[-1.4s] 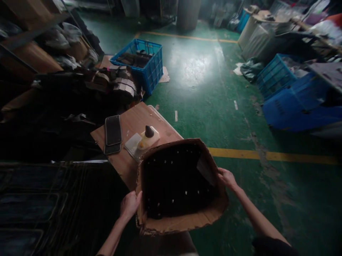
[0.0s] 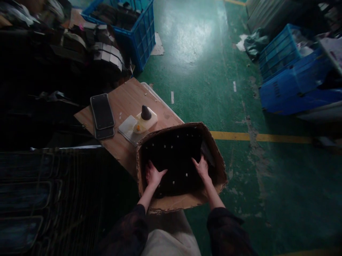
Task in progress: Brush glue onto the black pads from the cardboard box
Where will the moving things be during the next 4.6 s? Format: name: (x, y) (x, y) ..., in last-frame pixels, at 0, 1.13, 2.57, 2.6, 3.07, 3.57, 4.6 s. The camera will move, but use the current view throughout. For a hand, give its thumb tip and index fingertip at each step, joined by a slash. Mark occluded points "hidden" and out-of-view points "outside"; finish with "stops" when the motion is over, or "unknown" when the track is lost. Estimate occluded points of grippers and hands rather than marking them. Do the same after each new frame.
left hand: (166, 169)/(149, 160) (154, 170)/(150, 161) unknown
right hand: (192, 158)/(201, 152) (209, 157)/(206, 154) (183, 160)/(193, 157) (182, 161)/(192, 157) (170, 164)/(179, 157) (187, 155)/(195, 153) (191, 157)/(194, 153)

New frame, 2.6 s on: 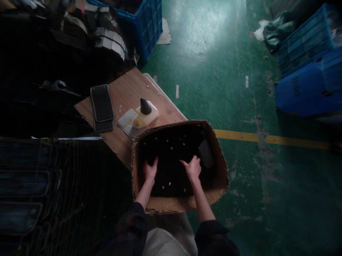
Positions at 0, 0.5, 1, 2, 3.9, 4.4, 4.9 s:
stack of black pads: hidden hidden hidden (177, 166) (144, 203) (68, 214) outside
right hand: (181, 160)/(193, 157) (169, 163)/(179, 156) (187, 155)/(196, 153) (192, 157)/(196, 153) (157, 225)/(161, 185) (78, 243)/(85, 215) outside

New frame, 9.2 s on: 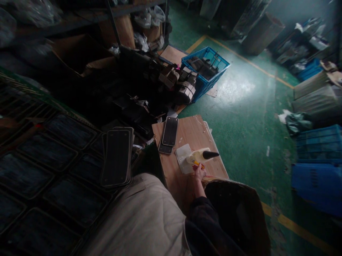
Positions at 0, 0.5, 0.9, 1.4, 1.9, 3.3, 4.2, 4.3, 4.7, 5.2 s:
orange-handled glue brush: (196, 164) (194, 165) (193, 165) (160, 144) (122, 136) (106, 178) (120, 177) (121, 172) (117, 148) (112, 131)

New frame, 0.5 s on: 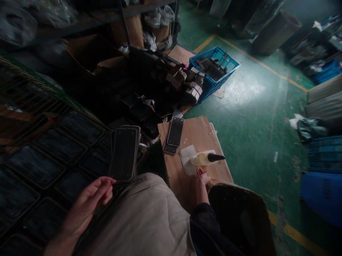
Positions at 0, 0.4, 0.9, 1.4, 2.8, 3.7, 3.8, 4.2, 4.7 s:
orange-handled glue brush: (199, 167) (197, 168) (167, 145) (130, 135) (114, 175) (127, 175) (128, 170) (125, 146) (120, 130)
left hand: (109, 183)/(112, 184) (118, 184)/(117, 186) (115, 179)/(109, 182) (115, 177)/(112, 180) (108, 180)/(110, 182) (108, 179)/(108, 182) (108, 179)/(109, 182) (111, 179)/(109, 182) (110, 177)/(109, 181)

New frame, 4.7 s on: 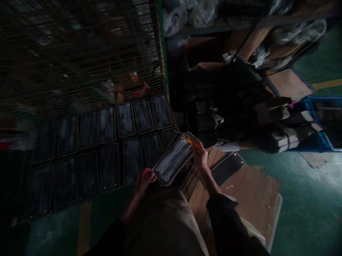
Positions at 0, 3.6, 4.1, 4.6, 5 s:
black pad: (174, 159) (37, 140) stops
orange-handled glue brush: (190, 142) hidden (186, 152) (163, 183) (183, 144)
left hand: (157, 172)/(153, 172) (117, 178)/(116, 178) (158, 173)/(153, 176) stops

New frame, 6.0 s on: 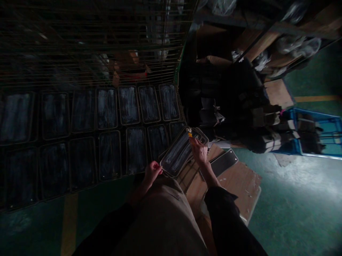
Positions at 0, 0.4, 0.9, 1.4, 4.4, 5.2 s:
orange-handled glue brush: (191, 136) (179, 168) (185, 158) (185, 174) (190, 151) (178, 171)
right hand: (193, 144)/(190, 140) (186, 168)/(182, 167) (187, 166)/(183, 163) (191, 179)/(188, 175) (189, 159)/(190, 155) (179, 179)/(176, 177)

